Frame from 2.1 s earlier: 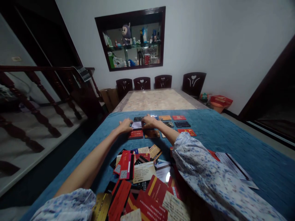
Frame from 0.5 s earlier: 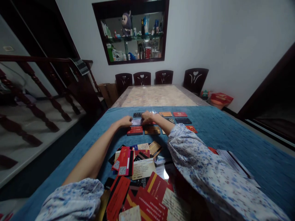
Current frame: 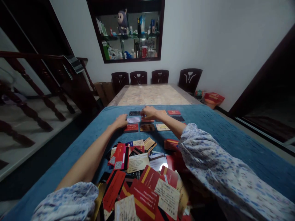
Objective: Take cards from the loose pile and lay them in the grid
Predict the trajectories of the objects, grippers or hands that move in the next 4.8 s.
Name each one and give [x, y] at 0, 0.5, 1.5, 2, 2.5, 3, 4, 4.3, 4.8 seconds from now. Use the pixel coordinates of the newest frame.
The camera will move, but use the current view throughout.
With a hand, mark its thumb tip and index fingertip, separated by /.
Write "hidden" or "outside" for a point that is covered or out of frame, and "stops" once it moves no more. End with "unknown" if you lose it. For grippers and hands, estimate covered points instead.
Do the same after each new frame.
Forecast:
red card with round emblem: [171, 144] [171, 144] [171, 144] [171, 144] [175, 150] [175, 150] [172, 144] stops
left hand: [125, 123]/[128, 119] [127, 120]/[129, 117] [163, 147]/[164, 140] [177, 158]/[173, 148] [174, 152]/[173, 152] [173, 158]/[173, 154] [163, 145]/[171, 139] [162, 146]/[169, 141] [163, 147]/[168, 139]
right hand: [144, 118]/[142, 118] [153, 118]/[153, 121] [178, 141]/[178, 142] [180, 150]/[178, 149] [183, 163]/[180, 154] [184, 159]/[182, 156] [186, 145]/[179, 140] [184, 147]/[178, 140] [182, 147]/[176, 138]

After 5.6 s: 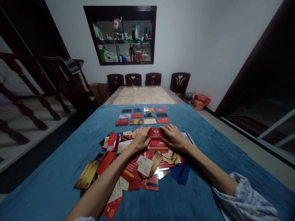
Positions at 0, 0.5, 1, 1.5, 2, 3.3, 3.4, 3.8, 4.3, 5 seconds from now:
red card with round emblem: [156, 133] [157, 134] [158, 131] [160, 119] [162, 110] stops
left hand: [149, 139]/[152, 129] [150, 139]/[154, 130] [153, 137]/[154, 131] [154, 125]/[156, 120] [157, 114]/[157, 111] [156, 112]/[156, 112] [156, 112]/[156, 112] [156, 113]/[156, 111] [156, 112]/[157, 111] [156, 112]/[159, 111]
right hand: [161, 138]/[158, 128] [162, 138]/[159, 128] [163, 137]/[161, 128] [165, 125]/[163, 119] [165, 114]/[165, 111] [164, 113]/[163, 111] [164, 113]/[163, 110] [165, 113]/[163, 111] [165, 112]/[163, 112] [168, 112]/[165, 111]

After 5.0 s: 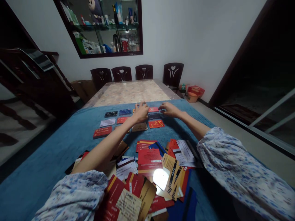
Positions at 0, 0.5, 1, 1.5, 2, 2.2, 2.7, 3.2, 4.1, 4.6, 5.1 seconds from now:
pale lavender card with dark stripe: [188, 151] [188, 151] [188, 151] [188, 151] [188, 151] [188, 151] [187, 152] [186, 148] [183, 143] stops
left hand: [146, 114]/[150, 112] [145, 125]/[152, 122] [163, 143]/[170, 139] [183, 156]/[185, 155] [183, 154]/[179, 154] [186, 156]/[178, 152] [186, 157]/[179, 153] [183, 154]/[178, 156] [171, 142]/[178, 137] [168, 145]/[175, 137] [170, 147]/[175, 140]
right hand: [161, 111]/[158, 110] [166, 120]/[164, 122] [180, 135]/[177, 137] [190, 142]/[179, 139] [190, 144]/[180, 142] [191, 146]/[181, 145] [190, 146]/[180, 144] [189, 144]/[182, 144] [191, 141]/[185, 137] [189, 144]/[182, 135] [187, 146]/[181, 133]

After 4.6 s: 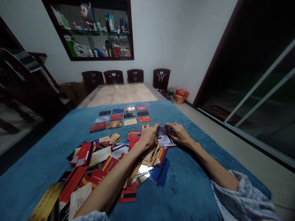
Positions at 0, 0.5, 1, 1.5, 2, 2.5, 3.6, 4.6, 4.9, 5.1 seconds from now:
pale lavender card with dark stripe: [162, 131] [162, 130] [163, 131] [164, 132] [162, 132] [153, 129] [106, 124] [101, 120] stops
left hand: [153, 134]/[158, 128] [155, 136]/[159, 130] [157, 136]/[158, 130] [157, 137]/[158, 133] [155, 137]/[156, 133] [145, 134]/[147, 130] [99, 131]/[102, 126] [96, 124]/[99, 122] [96, 126]/[98, 125] [97, 127]/[99, 125]
right hand: [169, 133]/[164, 127] [167, 134]/[163, 125] [168, 135]/[163, 126] [168, 137]/[164, 128] [166, 137]/[163, 129] [157, 135]/[155, 126] [112, 129]/[113, 123] [109, 123]/[107, 119] stops

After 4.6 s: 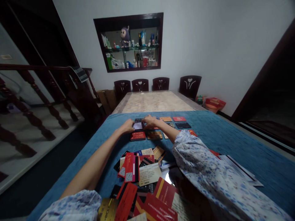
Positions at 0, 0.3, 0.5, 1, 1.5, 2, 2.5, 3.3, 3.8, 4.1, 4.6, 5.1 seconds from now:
left hand: [133, 130]/[135, 128] [132, 131]/[134, 130] [133, 132]/[134, 131] [133, 132]/[136, 130] [132, 133]/[134, 131] [132, 132]/[134, 131] [132, 131]/[135, 130] [130, 129]/[132, 130] [129, 141]/[132, 143] [140, 157]/[141, 158] [146, 180]/[150, 167] [151, 176]/[152, 168]
right hand: [145, 130]/[142, 126] [145, 131]/[142, 127] [146, 131]/[143, 127] [146, 130]/[144, 127] [146, 130]/[144, 127] [145, 131]/[146, 129] [146, 130]/[145, 129] [152, 129]/[147, 128] [158, 148]/[152, 145] [158, 164]/[152, 158] [156, 172]/[152, 165] [157, 176]/[153, 164]

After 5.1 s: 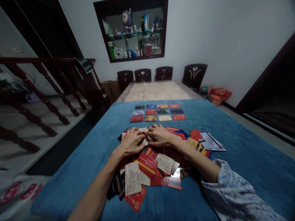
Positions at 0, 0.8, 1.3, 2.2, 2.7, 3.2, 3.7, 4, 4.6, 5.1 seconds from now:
black card with cream back: [144, 141] [145, 137] [145, 135] [144, 130] [144, 131] [144, 133] [143, 131] [143, 131] [143, 129] [145, 128]
left hand: [144, 145]/[145, 141] [143, 136]/[145, 137] [137, 135]/[144, 133] [138, 132]/[142, 130] [141, 133]/[143, 131] [138, 133]/[139, 134] [135, 133]/[139, 127] [136, 134]/[140, 129] [135, 132]/[139, 126] [138, 135]/[141, 125]
right hand: [148, 144]/[146, 138] [153, 137]/[148, 136] [153, 135]/[150, 135] [147, 127]/[145, 126] [145, 131]/[143, 131] [150, 131]/[147, 132] [152, 130]/[147, 126] [152, 133]/[147, 126] [151, 134]/[146, 124] [151, 133]/[148, 123]

